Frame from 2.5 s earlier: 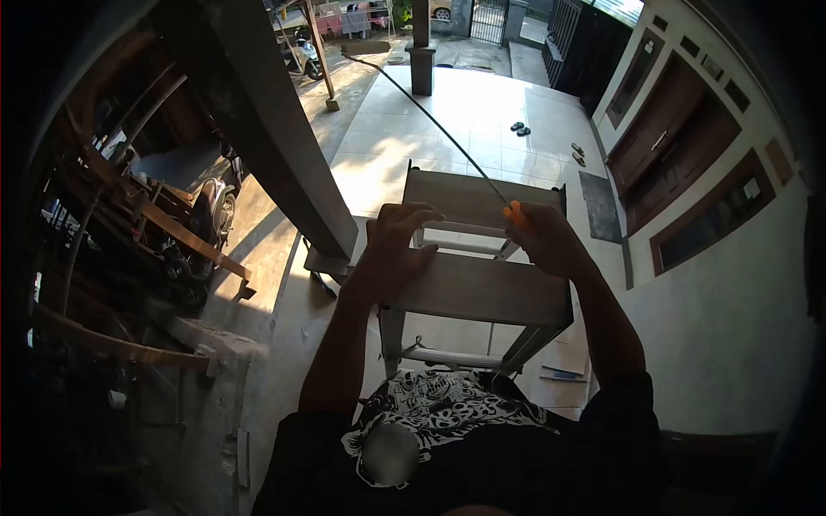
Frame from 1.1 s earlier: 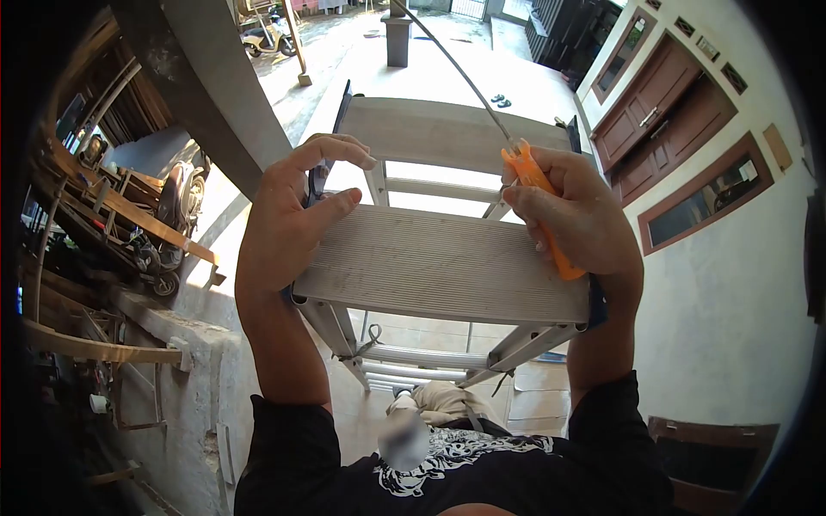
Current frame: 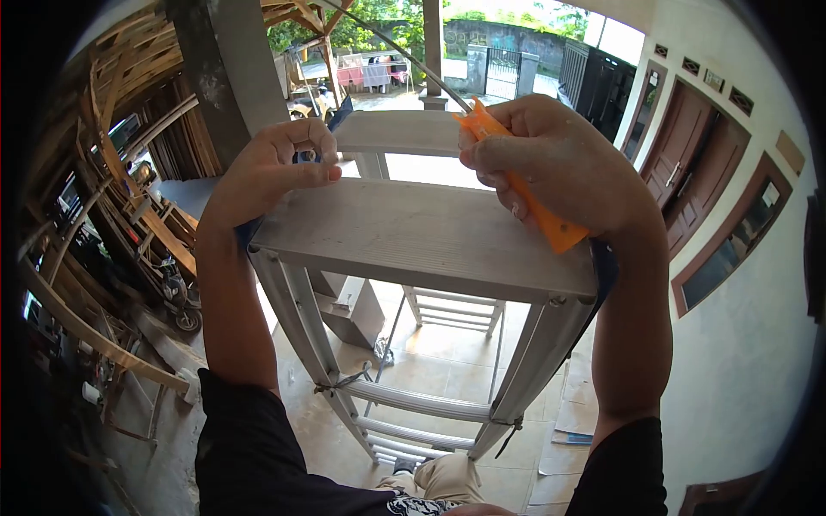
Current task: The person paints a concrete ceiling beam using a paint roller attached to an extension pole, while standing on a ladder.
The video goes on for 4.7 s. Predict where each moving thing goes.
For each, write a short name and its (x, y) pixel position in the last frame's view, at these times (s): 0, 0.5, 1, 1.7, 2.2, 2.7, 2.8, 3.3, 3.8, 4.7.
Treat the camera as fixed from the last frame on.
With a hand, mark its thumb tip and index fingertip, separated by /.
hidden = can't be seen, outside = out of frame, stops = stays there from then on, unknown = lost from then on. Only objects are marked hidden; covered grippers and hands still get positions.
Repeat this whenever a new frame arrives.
long paint roller with orange handle: (436, 81) (398, 71) (403, 62) (431, 254) (440, 374) (436, 502) outside outside outside outside
left hand: (335, 176)/(324, 170) (334, 169)/(331, 164) (308, 131)/(335, 131) (322, 314)/(286, 278) (324, 331)/(311, 308) (343, 434)/(283, 423) (366, 465)/(327, 454) outside outside outside
right hand: (475, 157)/(500, 187) (455, 161)/(483, 179) (460, 156)/(481, 173) (427, 355)/(442, 313) (428, 416)/(436, 402) (423, 499)/(435, 493) (419, 512)/(429, 508) outside outside outside

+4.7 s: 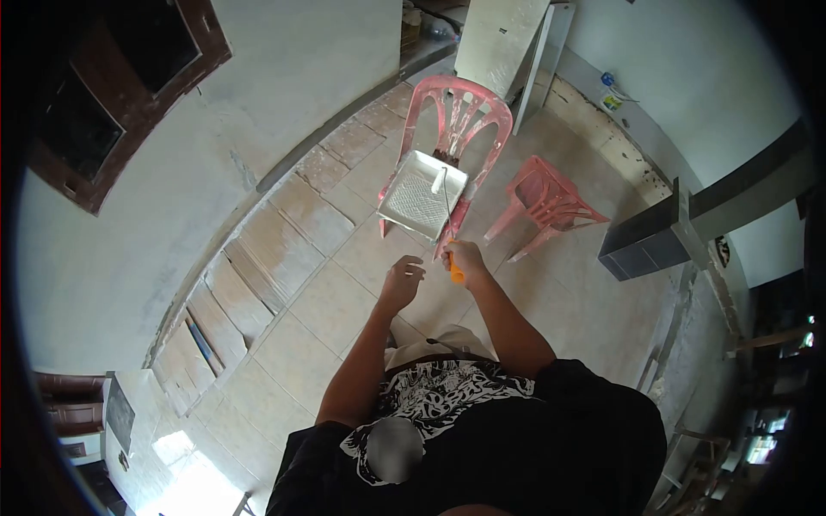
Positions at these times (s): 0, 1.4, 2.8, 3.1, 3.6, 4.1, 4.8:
long paint roller with orange handle: (448, 213) (410, 186) (403, 194) (398, 207) (377, 231) (404, 198) (406, 207)
left hand: (423, 270)/(422, 263) (376, 212)/(379, 209) (356, 225)/(361, 219) (356, 234)/(361, 230) (352, 246)/(358, 242) (344, 234)/(349, 231) (357, 238)/(362, 235)
right hand: (445, 247)/(445, 250) (392, 208)/(392, 213) (390, 212)/(391, 219) (383, 229)/(387, 238) (365, 245)/(366, 255) (389, 215)/(387, 223) (388, 231)/(390, 236)

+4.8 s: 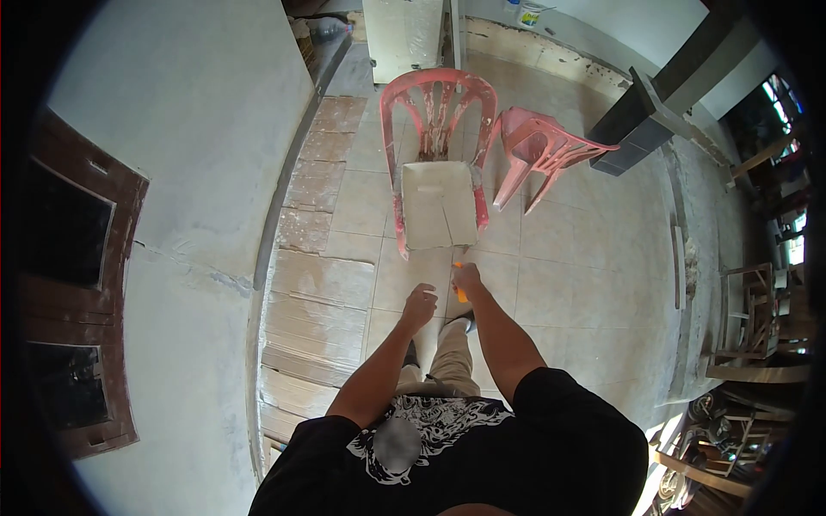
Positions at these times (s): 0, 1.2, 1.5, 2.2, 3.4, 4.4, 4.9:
long paint roller with orange handle: (449, 233) (449, 233) (450, 213) (455, 250) (463, 228) (535, 201) (773, 393)
left hand: (434, 296)/(434, 289) (432, 312)/(431, 304) (434, 293)/(432, 285) (442, 303)/(442, 295) (462, 283)/(460, 276) (524, 264)/(525, 258) (690, 443)/(696, 434)
right hand: (448, 267)/(450, 270) (447, 261)/(450, 268) (447, 241)/(451, 249) (454, 276)/(461, 284) (461, 260)/(468, 265) (514, 290)/(523, 282) (675, 448)/(681, 438)

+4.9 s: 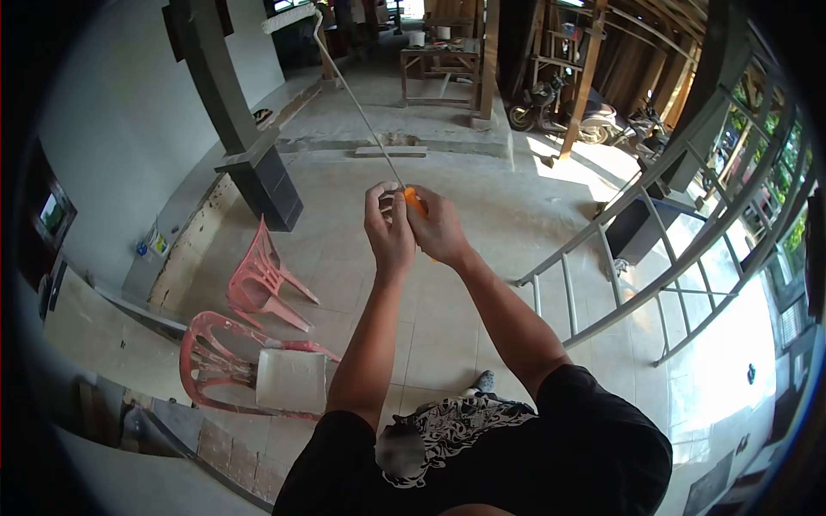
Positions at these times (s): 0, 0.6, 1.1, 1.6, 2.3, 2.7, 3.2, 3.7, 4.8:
long paint roller with orange handle: (363, 116) (617, 69) (730, 122) (756, 200) (757, 226) (749, 246) (746, 252) (742, 250) (725, 238)
aluminium folding stepladder: (684, 226) (684, 226) (684, 226) (684, 226) (684, 226) (691, 162) (685, 169) (682, 167) (655, 174)
left hand: (398, 198)/(396, 190) (603, 183)/(604, 181) (693, 218)/(697, 210) (716, 256)/(715, 255) (676, 194)/(672, 189) (666, 173)/(654, 160) (660, 173)/(656, 169) (648, 166)/(645, 163) (626, 157)/(624, 155)
right hand: (404, 211)/(403, 203) (609, 183)/(607, 176) (702, 214)/(700, 216) (724, 249)/(720, 260) (711, 228)/(710, 231) (705, 242)/(707, 246) (696, 250)/(697, 253) (694, 242)/(694, 247) (674, 230)/(669, 236)

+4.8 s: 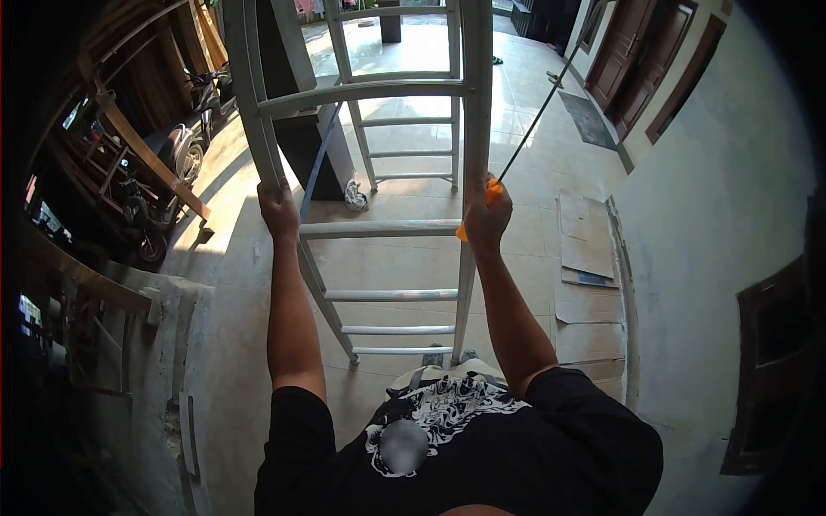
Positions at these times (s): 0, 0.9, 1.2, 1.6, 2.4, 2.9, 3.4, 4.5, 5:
long paint roller with orange handle: (546, 102) (568, 133) (559, 136) (546, 158) (534, 171) (580, 17) outside outside outside
aluminium folding stepladder: (385, 165) (385, 187) (378, 189) (380, 195) (381, 25) stops
left hand: (282, 178)/(275, 178) (280, 200)/(270, 201) (272, 200)/(262, 199) (270, 204)/(256, 200) (274, 205)/(255, 203) (226, 53)/(176, 52) (218, 14)/(205, 25) (218, 15)/(209, 25) (220, 15)/(212, 24)
right hand: (479, 173)/(473, 182) (486, 205)/(477, 215) (471, 210)/(463, 225) (463, 213)/(458, 234) (464, 215)/(466, 231) (500, 69)/(494, 69) outside outside outside

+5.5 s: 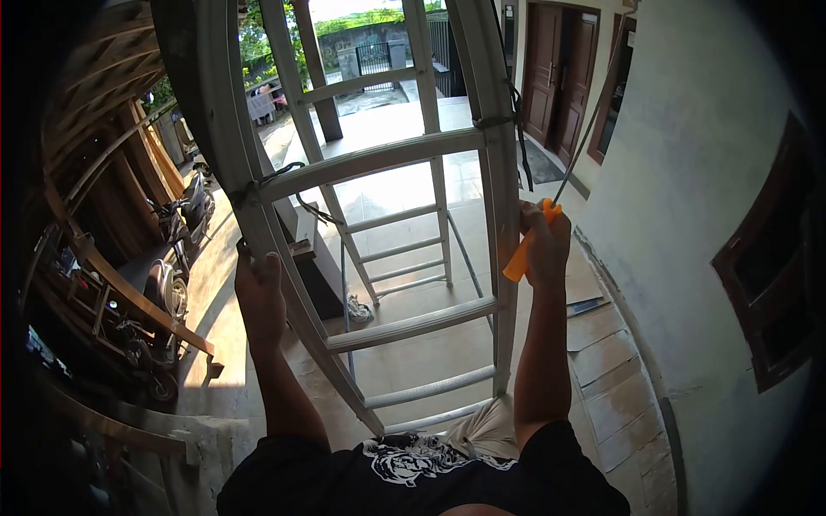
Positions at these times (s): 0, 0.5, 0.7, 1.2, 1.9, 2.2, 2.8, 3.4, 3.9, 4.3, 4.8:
long paint roller with orange handle: (586, 133) (566, 43) (559, 11) (557, 1) outside outside outside outside outside outside outside
left hand: (273, 250)/(266, 243) (237, 91)/(231, 95) (252, 110)/(233, 103) (247, 136)/(226, 114) (226, 15)/(190, 21) outside/(237, 5) (249, 0)/(240, 12) (242, 12)/(233, 18) (240, 39)/(235, 39) (241, 52)/(234, 48) outside
right hand: (528, 204)/(517, 202) (522, 82)/(512, 76) (510, 70)/(500, 67) (502, 89)/(512, 98) outside outside outside outside outside outside outside

